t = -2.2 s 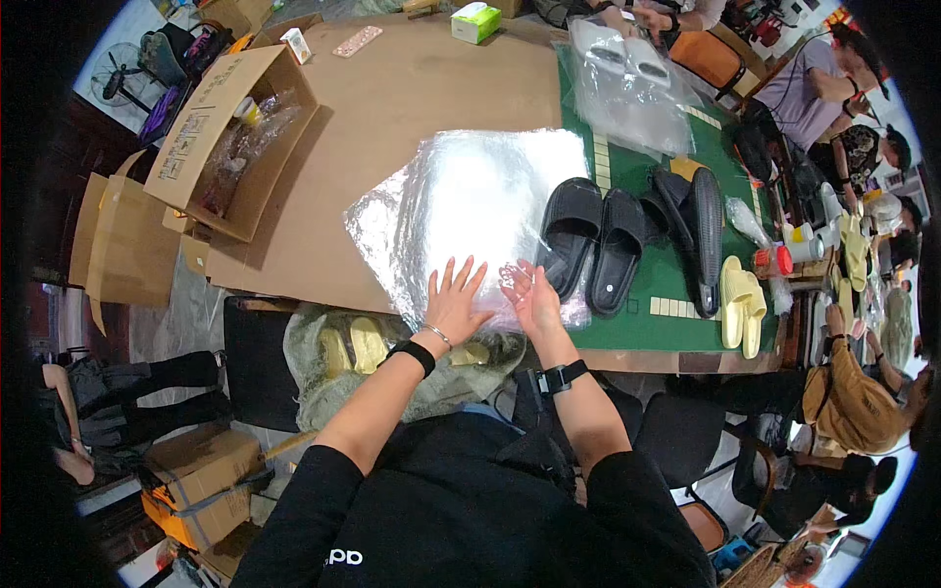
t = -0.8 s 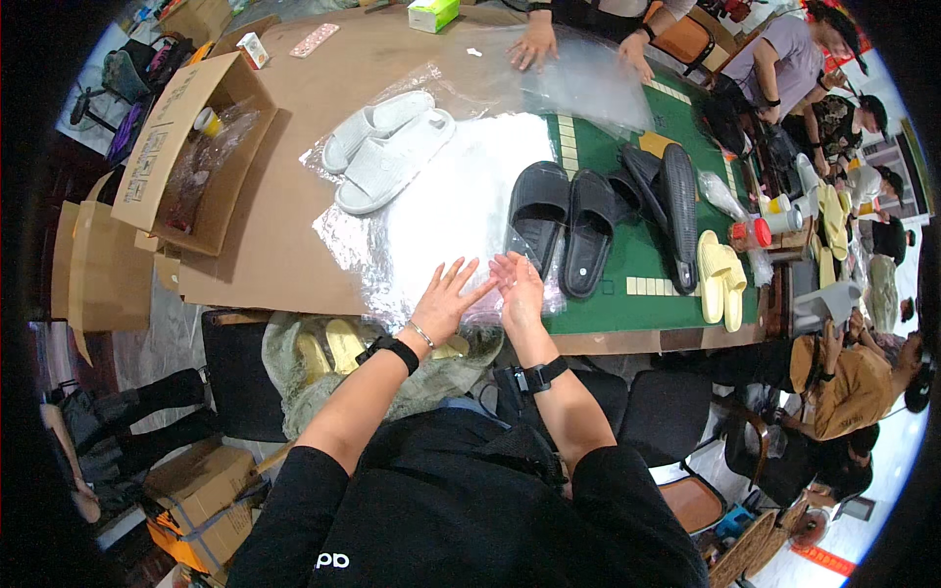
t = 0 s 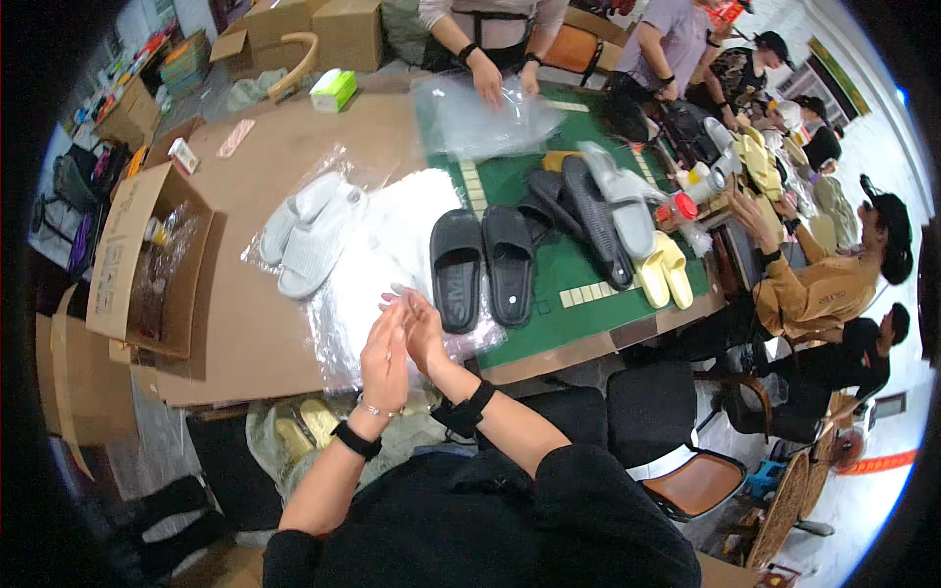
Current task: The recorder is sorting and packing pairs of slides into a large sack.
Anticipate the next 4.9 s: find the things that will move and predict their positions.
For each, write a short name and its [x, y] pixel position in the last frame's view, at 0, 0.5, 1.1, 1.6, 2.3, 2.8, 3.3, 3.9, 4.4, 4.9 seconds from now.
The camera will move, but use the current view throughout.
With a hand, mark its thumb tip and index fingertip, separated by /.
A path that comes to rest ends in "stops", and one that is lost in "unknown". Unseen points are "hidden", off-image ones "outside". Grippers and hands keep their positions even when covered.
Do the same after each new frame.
clear plastic bag: [385, 257] [310, 248] [338, 318] [323, 339] [283, 289] [303, 296] [244, 333] [181, 289] [180, 316] [176, 436]
pair of black slides: [482, 268] [482, 268] [482, 268] [478, 259] [467, 254] [416, 399] [396, 370] [323, 330] [231, 319] [287, 283]
left hand: [397, 332]/[402, 305] [323, 346]/[241, 337] [323, 378]/[291, 333] [241, 352]/[233, 327] [260, 349]/[244, 326] [292, 330]/[279, 310] [332, 392]/[317, 354] [276, 427]/[263, 405] [330, 472]/[338, 464] unknown
right hand: [397, 305]/[392, 287] [408, 267]/[386, 245] [381, 324]/[355, 311] [480, 277]/[495, 265] [494, 256]/[480, 253] [439, 409]/[422, 383] [417, 380]/[407, 367] [343, 360]/[340, 326] [314, 375]/[312, 351] [290, 463]/[273, 458]

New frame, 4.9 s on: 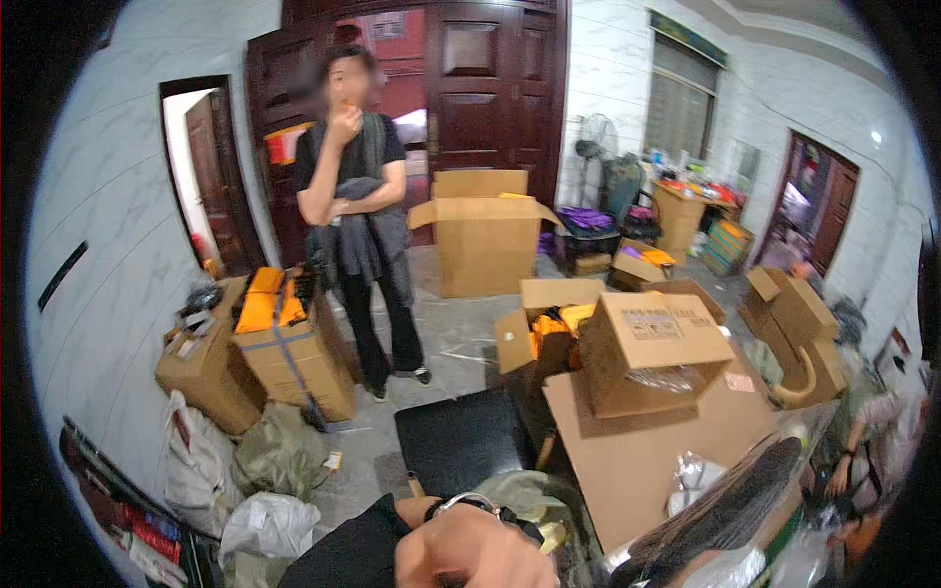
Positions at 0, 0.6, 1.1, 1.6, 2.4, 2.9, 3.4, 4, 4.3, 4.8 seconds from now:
clear plastic bag: [713, 514] [676, 463] [656, 500] [539, 469] [554, 447] [578, 538] [520, 570] [528, 562] stops
pair of black slides: [716, 517] [674, 457] [661, 483] [544, 454] [560, 443] [577, 544] [516, 569] [528, 560] stops
large green woven sack: [537, 514] [537, 514] [537, 514] [537, 514] [537, 514] [503, 529] [517, 533] [543, 557] [531, 563] [520, 561]
left hand: outside [593, 567]/[636, 508] [575, 583]/[608, 573] [554, 460]/[569, 448] [574, 501]/[591, 490] [513, 570]/[516, 551] outside/[463, 585] [491, 575]/[484, 573] [511, 529]/[516, 519] [517, 517]/[520, 507]
right hand: [554, 537]/[558, 522] [615, 557]/[620, 540] [617, 516]/[624, 504] [560, 446]/[583, 429] [591, 495]/[586, 468] [583, 542]/[584, 524] [522, 576]/[518, 563] outside [684, 568]/[721, 556] [719, 576]/outside

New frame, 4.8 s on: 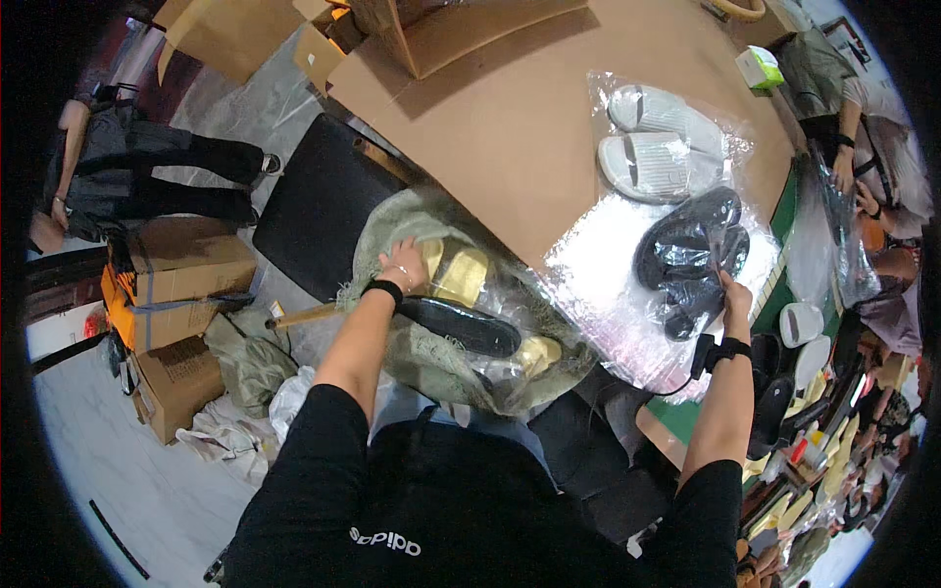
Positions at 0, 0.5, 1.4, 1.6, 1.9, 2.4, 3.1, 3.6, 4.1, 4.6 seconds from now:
bagged pair of black slides: [694, 257] [710, 270] [479, 291] [456, 247] [449, 255] stops
bagged pair of black slides: hidden hidden [718, 316] [718, 316] [718, 316] [705, 254] [461, 461] [437, 356] [463, 356] [463, 356]
large green woven sack: [463, 316] [454, 314] [433, 320] [468, 321] [451, 311] [471, 309] [418, 320] [421, 375] [477, 342] [474, 324]
left hand: [422, 266]/[421, 247] [389, 205]/[413, 181] [356, 222]/[401, 202] [368, 223]/[406, 191] [357, 217]/[394, 178] [466, 352]/[481, 323] [407, 441]/[410, 439] [375, 468]/[377, 463] [446, 451]/[439, 446] [459, 445]/[451, 442]
right hand: [724, 269]/[728, 285] [775, 319]/[768, 310] [509, 322]/[501, 328] [462, 279]/[458, 284] [520, 307]/[528, 294] [675, 258]/[708, 236] [511, 453]/[531, 422] [412, 386]/[424, 369] [722, 235]/[755, 227] [735, 156]/[731, 160]

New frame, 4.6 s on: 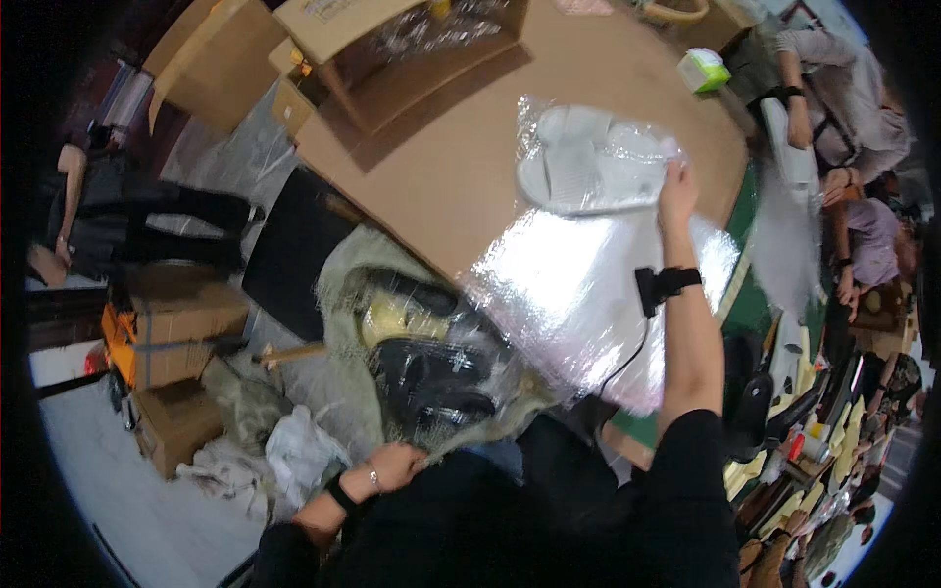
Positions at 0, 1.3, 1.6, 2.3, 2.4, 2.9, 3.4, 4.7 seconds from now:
bagged pair of white slides: [595, 162] [425, 362] [427, 350] [418, 340] [410, 338] [397, 349] [398, 368] [398, 368]
large green woven sack: [426, 353] [372, 331] [372, 331] [372, 331] [372, 331] [354, 330] [382, 341] [394, 369]
left hand: [426, 465]/[420, 464] [433, 401]/[443, 365] [438, 400]/[443, 347] [418, 363]/[429, 334] [417, 367]/[428, 336] [407, 381]/[412, 343] [355, 323]/[320, 283] [420, 458]/[416, 449]
right hand: [668, 161]/[666, 167] [457, 391]/[477, 381] [465, 342]/[472, 321] [446, 315]/[445, 306] [443, 308]/[442, 297] [428, 298]/[435, 290] [364, 349]/[358, 346] [531, 425]/[542, 413]

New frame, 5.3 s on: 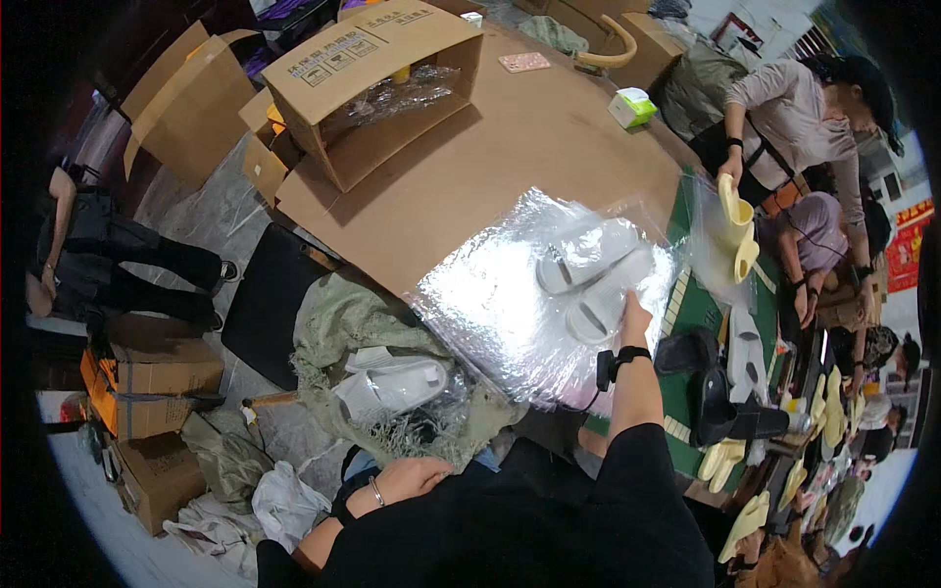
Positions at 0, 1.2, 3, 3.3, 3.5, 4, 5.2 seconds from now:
bagged pair of light gray slides: [597, 276] [377, 445] [381, 398] [394, 409] [379, 399] [421, 428] hidden
pair of yellow slides: hidden [724, 390] [724, 390] [724, 390] [724, 390] [724, 390] [758, 363]
large green woven sack: [400, 375] [372, 441] [394, 375] [379, 379] [378, 375] [420, 403] [412, 389]
left hand: [436, 477]/[445, 468] [375, 559]/[395, 557] [394, 428]/[405, 415] [412, 423]/[415, 404] [405, 438]/[405, 413] [436, 382]/[438, 356] [515, 371]/[531, 333]
right hand: [627, 289]/[628, 305] [442, 436]/[441, 421] [504, 443]/[509, 435] [468, 431]/[476, 421] [526, 456]/[528, 445] [534, 467]/[542, 456] [741, 391]/[761, 390]

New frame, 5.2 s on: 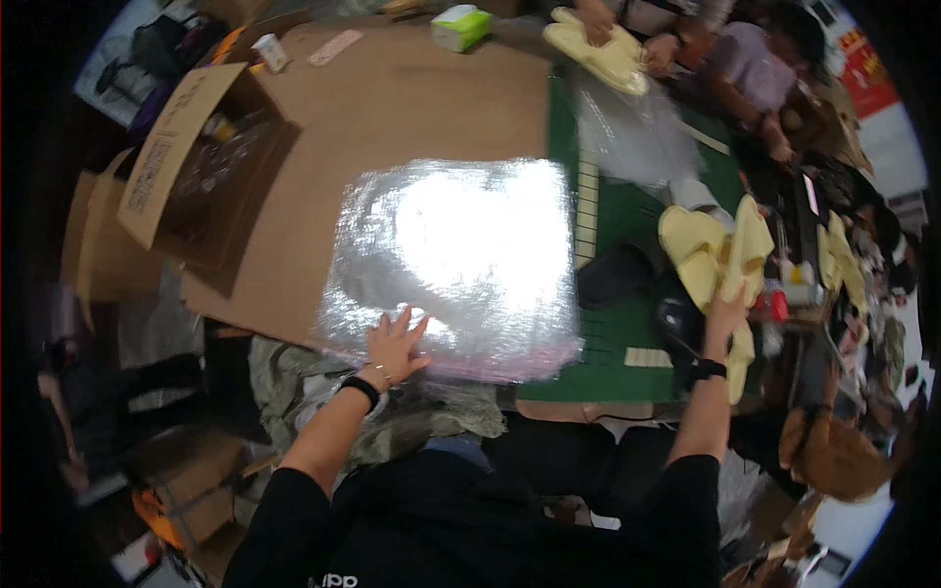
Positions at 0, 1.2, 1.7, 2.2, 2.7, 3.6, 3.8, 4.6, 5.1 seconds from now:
pair of yellow slides: [728, 257] [268, 405] [276, 398] [333, 414] [402, 433] [340, 367] [349, 352] [255, 493] [238, 460]
left hand: [427, 363]/[427, 319] [396, 348]/[395, 322] [397, 360]/[389, 323] [403, 364]/[391, 317] [390, 366]/[379, 325] [367, 352]/[368, 323] [360, 336]/[365, 317] [363, 343]/[369, 322] [351, 369]/[355, 339]
right hand: [721, 293]/[747, 284] [389, 377]/[408, 341] [385, 366]/[392, 344] [467, 350]/[503, 320] [438, 369]/[451, 326] [440, 310]/[471, 309] [479, 303]/[492, 300] [456, 392]/[457, 384] [408, 359]/[413, 349]

